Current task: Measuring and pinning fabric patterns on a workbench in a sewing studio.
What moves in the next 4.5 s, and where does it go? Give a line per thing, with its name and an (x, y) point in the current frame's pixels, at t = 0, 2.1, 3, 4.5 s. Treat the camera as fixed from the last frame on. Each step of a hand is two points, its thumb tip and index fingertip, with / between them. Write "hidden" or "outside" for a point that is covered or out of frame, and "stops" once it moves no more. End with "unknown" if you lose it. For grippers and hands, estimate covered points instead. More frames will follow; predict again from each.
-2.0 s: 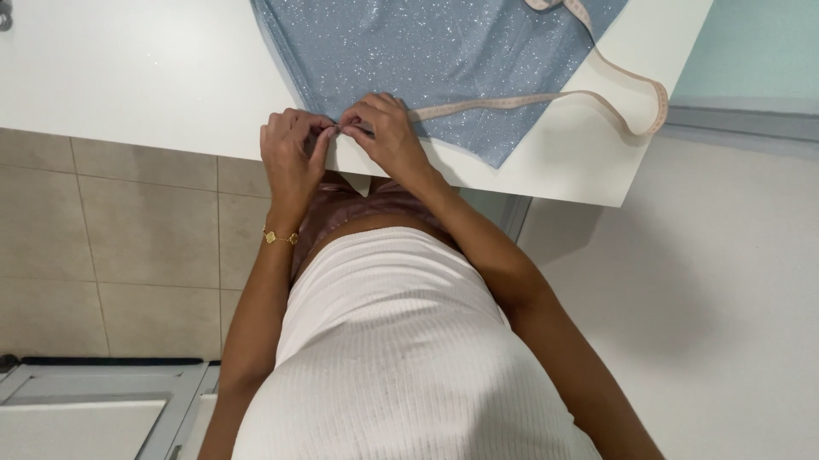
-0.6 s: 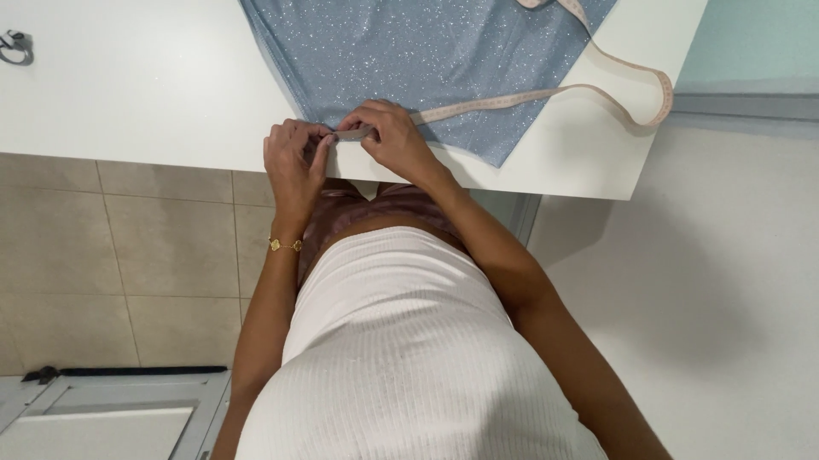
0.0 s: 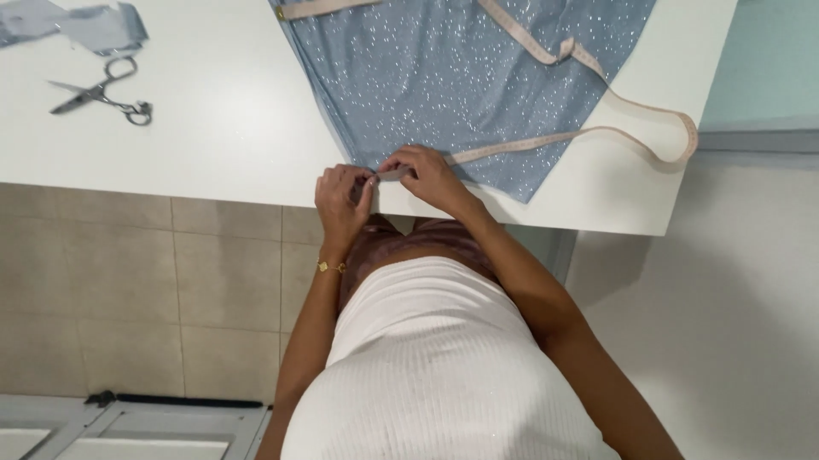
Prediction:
pale pink measuring tape: (614, 129) (612, 97) (619, 108) (612, 102)
right hand: (406, 177)/(384, 171) (389, 155)/(370, 151) (407, 184)/(376, 178) (403, 182)/(376, 180)

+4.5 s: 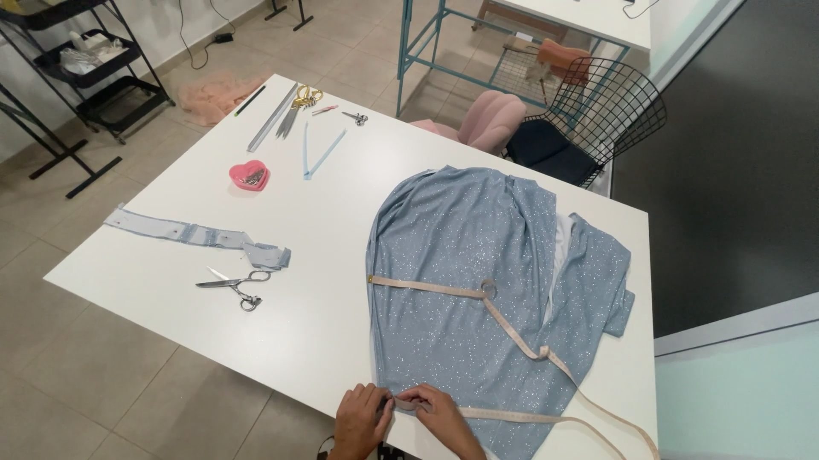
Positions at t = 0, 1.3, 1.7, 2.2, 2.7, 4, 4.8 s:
pale pink measuring tape: (576, 387) (572, 376) (572, 376) (572, 377) (572, 378) (610, 436) outside
right hand: (418, 409)/(398, 401) (422, 411)/(399, 399) (421, 411)/(398, 399) (422, 410)/(399, 399) (422, 410)/(398, 400) (477, 424)/(478, 416) (536, 456)/(534, 452)

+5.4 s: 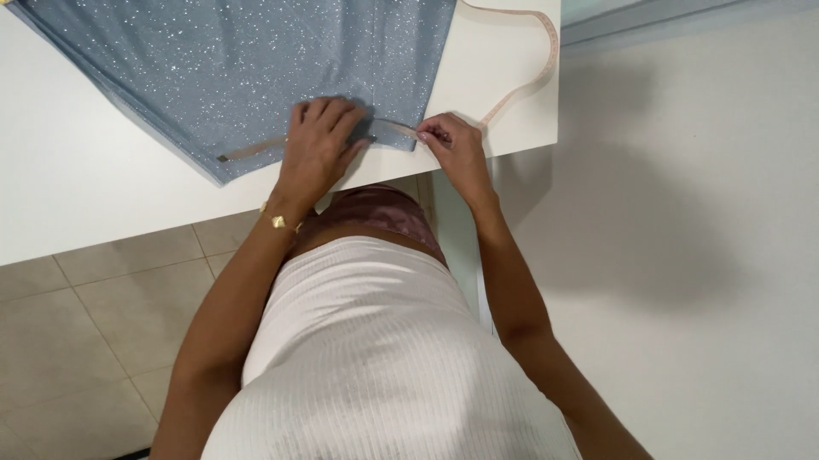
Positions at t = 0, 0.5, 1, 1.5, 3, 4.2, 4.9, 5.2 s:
left hand: (367, 142)/(364, 117) (366, 135)/(364, 133) (369, 137)/(367, 136) (364, 140)/(360, 139) (309, 151)/(300, 148) (259, 160)/(255, 162) (213, 179)/(209, 181) (213, 178)/(209, 180)
right hand: (419, 134)/(418, 130) (418, 147)/(414, 137) (414, 150)/(413, 143) (415, 151)/(415, 146) (365, 144)/(364, 137) (313, 148)/(311, 146) stops

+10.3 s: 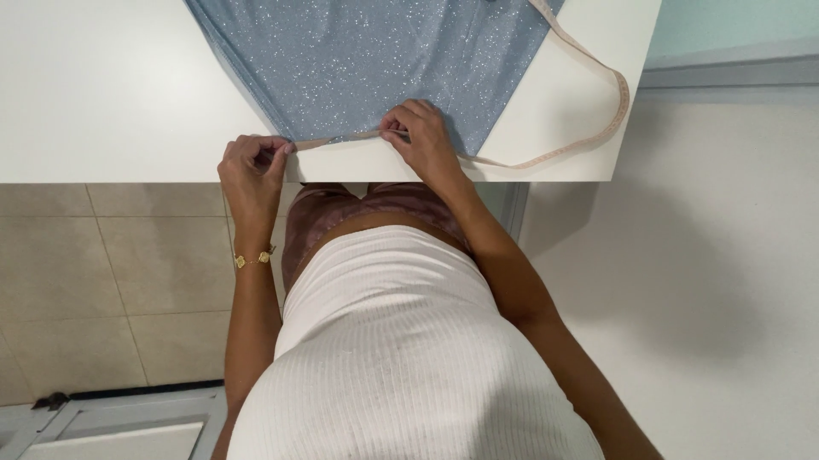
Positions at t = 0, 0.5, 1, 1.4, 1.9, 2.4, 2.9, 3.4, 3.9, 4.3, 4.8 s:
left hand: (287, 143)/(283, 146) (287, 144)/(284, 146) (304, 145)/(300, 147) (280, 145)/(292, 136) (274, 152)/(286, 143) (288, 151)/(293, 146) (298, 144)/(299, 147) (299, 146)/(299, 146) (321, 140)/(319, 141) stops
right hand: (383, 134)/(384, 131) (384, 134)/(385, 129) (311, 149)/(310, 133) (305, 141)/(306, 139) (308, 145)/(307, 143) (310, 145)/(308, 143) (328, 140)/(327, 137) (334, 141)/(332, 138) (335, 141)/(335, 137) (369, 138)/(368, 135) (372, 140)/(371, 137)

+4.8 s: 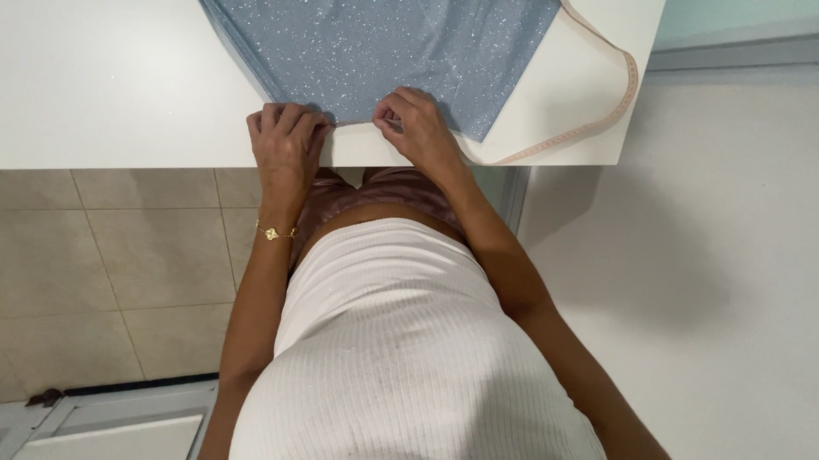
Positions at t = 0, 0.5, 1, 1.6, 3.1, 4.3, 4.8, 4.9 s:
pale pink measuring tape: (627, 102) (629, 106) (632, 106) (634, 108) (633, 115) (627, 121) stops
left hand: (327, 123)/(324, 123) (362, 118)/(355, 113) (364, 111)/(360, 111) (384, 120)/(376, 115) (429, 120)/(426, 115) stops
right hand: (379, 123)/(379, 120) (378, 119)/(380, 115) (398, 117)/(400, 114) (405, 120)/(406, 117) (440, 124)/(444, 121) (493, 142)/(494, 137) stops

